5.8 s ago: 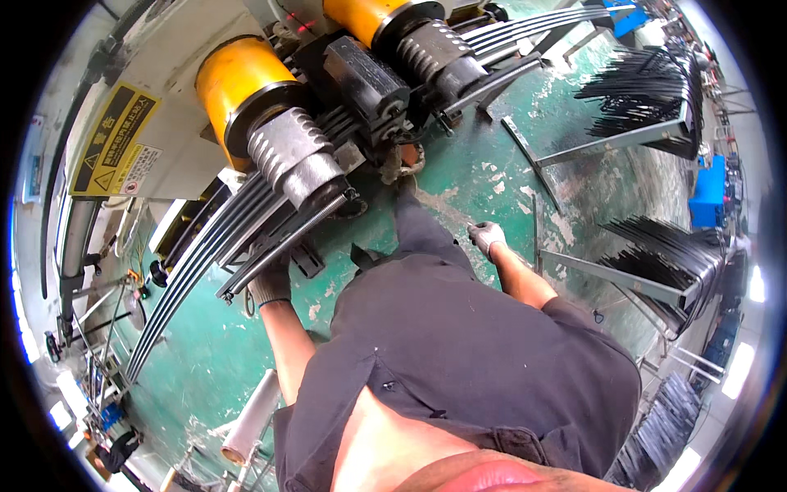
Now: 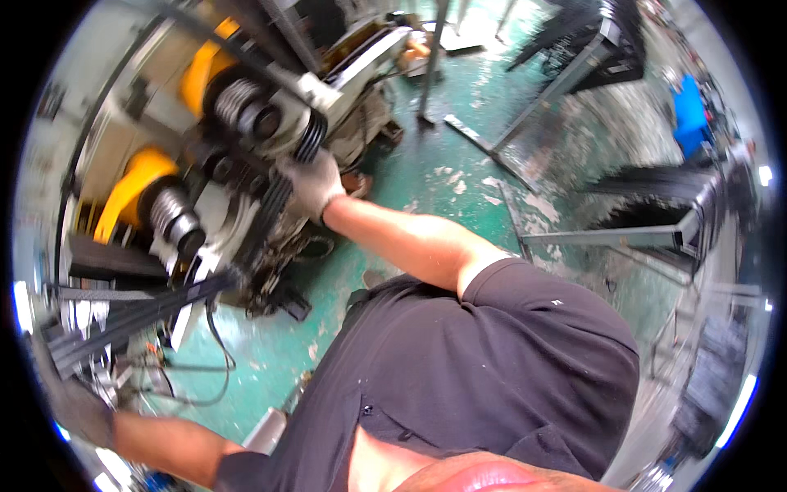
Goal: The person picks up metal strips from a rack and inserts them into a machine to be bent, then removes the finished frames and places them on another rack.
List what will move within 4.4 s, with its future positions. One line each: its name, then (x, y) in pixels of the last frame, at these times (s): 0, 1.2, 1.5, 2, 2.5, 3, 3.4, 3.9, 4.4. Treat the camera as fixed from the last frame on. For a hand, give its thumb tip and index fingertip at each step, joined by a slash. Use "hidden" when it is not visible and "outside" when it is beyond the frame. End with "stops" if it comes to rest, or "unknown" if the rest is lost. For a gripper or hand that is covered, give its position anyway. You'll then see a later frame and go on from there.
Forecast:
bundle of black metal strips: (280, 191) (612, 29) hidden hidden hidden hidden hidden hidden hidden
right hand: (284, 157)/(288, 148) (615, 36)/(623, 30) (533, 162)/(538, 153) (383, 293)/(375, 284) (301, 400)/(285, 393) (317, 439)/(297, 437) (315, 442)/(314, 436) (343, 395)/(339, 379) (408, 195)/(395, 191)

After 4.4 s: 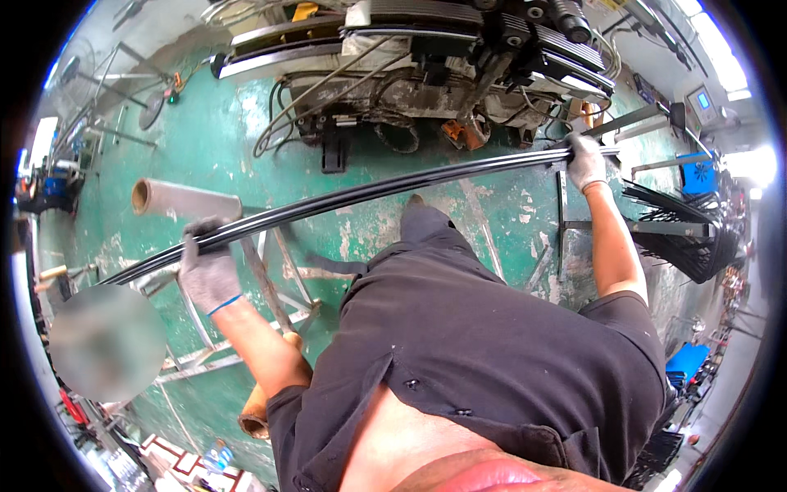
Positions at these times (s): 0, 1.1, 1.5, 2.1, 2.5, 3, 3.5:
bundle of black metal strips: (393, 186) outside outside (438, 7) (432, 3) outside outside
left hand: (191, 237)/(196, 226) (209, 39)/(224, 35) (256, 25)/(271, 23) (241, 35)/(254, 29) (281, 23)/(296, 19) (284, 21)/(296, 20) (254, 33)/(272, 27)
right hand: (573, 152)/(569, 141) (507, 27)/(508, 39) (485, 41)/(484, 47) (484, 59)/(485, 57) (512, 50)/(501, 53) (523, 84)/(509, 86) (508, 108)/(498, 111)

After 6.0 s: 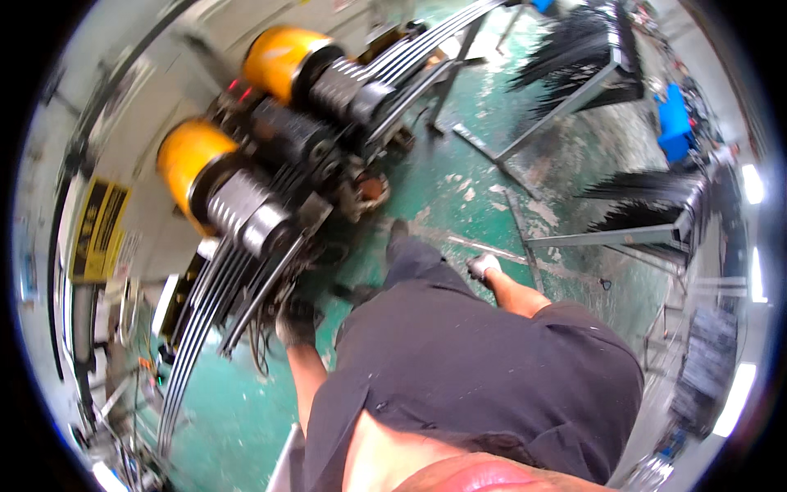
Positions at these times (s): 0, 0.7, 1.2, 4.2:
left hand: (294, 306)/(295, 293) (317, 290)/(326, 285) (337, 249)/(347, 247) unknown
right hand: (467, 262)/(470, 270) (446, 225)/(447, 225) (490, 246)/(494, 252) (317, 145)/(305, 136)

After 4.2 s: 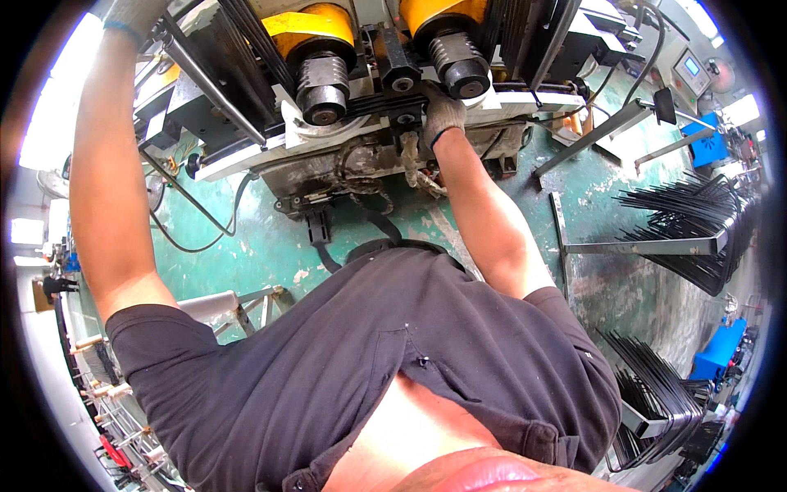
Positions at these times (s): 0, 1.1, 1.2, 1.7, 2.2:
bundle of black metal strips: (381, 105) (380, 109) (386, 107) (594, 258) (728, 259)
left hand: outside outside outside (369, 232)/(377, 222) (599, 263)/(602, 264)
right hand: (423, 96)/(420, 83) (410, 94)/(408, 89) (417, 96)/(415, 90) (618, 217)/(614, 219) (727, 252)/(729, 252)

